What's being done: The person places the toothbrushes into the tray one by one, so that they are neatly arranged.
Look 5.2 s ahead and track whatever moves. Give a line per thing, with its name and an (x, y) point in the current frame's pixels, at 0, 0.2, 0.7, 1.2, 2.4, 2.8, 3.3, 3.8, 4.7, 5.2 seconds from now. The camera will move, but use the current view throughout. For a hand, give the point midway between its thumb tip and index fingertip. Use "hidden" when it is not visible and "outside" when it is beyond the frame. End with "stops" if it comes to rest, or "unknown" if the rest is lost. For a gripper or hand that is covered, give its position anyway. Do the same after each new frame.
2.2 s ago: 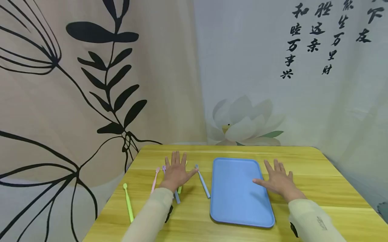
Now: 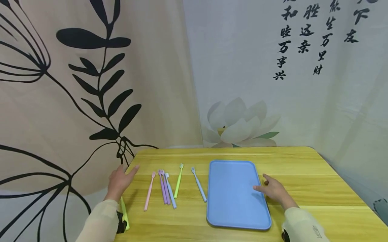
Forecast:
lime green toothbrush: (124, 210) (124, 210) (124, 210) (124, 210) (123, 208) (121, 207) (128, 197) (153, 186) (207, 178) (223, 181)
left hand: (126, 165) (124, 169) (119, 178) (116, 192) (122, 200) (119, 201) (129, 189) (153, 178) (206, 172) (224, 174)

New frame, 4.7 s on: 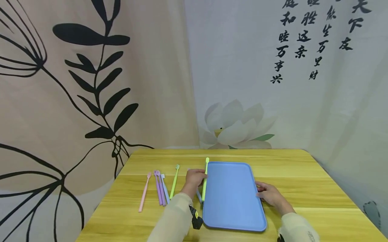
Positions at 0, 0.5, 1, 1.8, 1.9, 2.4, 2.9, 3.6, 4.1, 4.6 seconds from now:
lime green toothbrush: (206, 179) (221, 182) (235, 186) (240, 191) (242, 192) (245, 192) stops
left hand: (203, 173) (221, 176) (233, 181) (238, 185) (238, 186) (242, 190) (238, 191) (243, 191) (241, 192) (239, 191)

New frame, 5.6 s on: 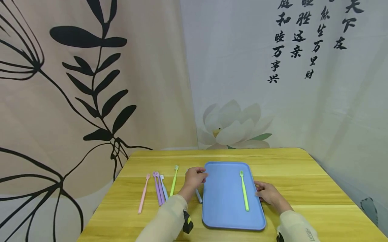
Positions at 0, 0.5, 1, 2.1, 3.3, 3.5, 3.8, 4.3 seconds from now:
left hand: (203, 172) (181, 165) (159, 160) (137, 182) (140, 190) stops

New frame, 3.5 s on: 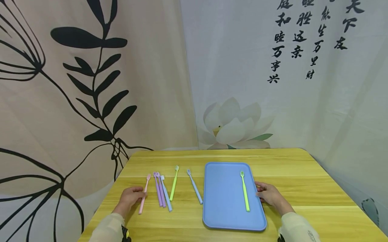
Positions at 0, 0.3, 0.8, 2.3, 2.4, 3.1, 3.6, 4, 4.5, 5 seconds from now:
pink toothbrush: (144, 194) (144, 194) (144, 194) (173, 172) (175, 172) (202, 172) (217, 176) (226, 181) (233, 186) (237, 189)
left hand: (141, 192) (142, 192) (142, 192) (170, 170) (173, 170) (199, 170) (215, 174) (224, 179) (230, 184) (234, 186)

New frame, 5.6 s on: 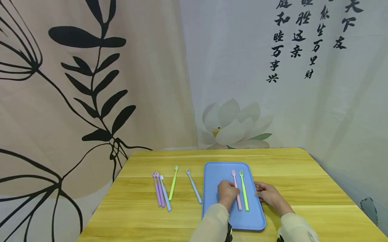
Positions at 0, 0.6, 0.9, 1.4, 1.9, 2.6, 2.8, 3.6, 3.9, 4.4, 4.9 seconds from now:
left hand: (234, 189) (234, 189) (235, 189) (232, 183) (222, 175) (204, 165) (197, 162) (167, 156) (157, 158) (148, 168) (147, 178)

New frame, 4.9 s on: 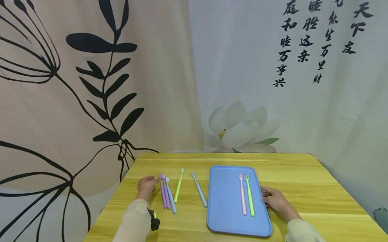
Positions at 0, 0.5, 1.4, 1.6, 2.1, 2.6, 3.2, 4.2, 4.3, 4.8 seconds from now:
purple toothbrush: (163, 192) (163, 192) (162, 190) (161, 191) (160, 191) (160, 191) (158, 190) (157, 176) (158, 175) (164, 170)
left hand: (153, 179) (156, 185) (156, 186) (156, 187) (156, 187) (157, 188) (155, 187) (153, 173) (155, 172) (161, 167)

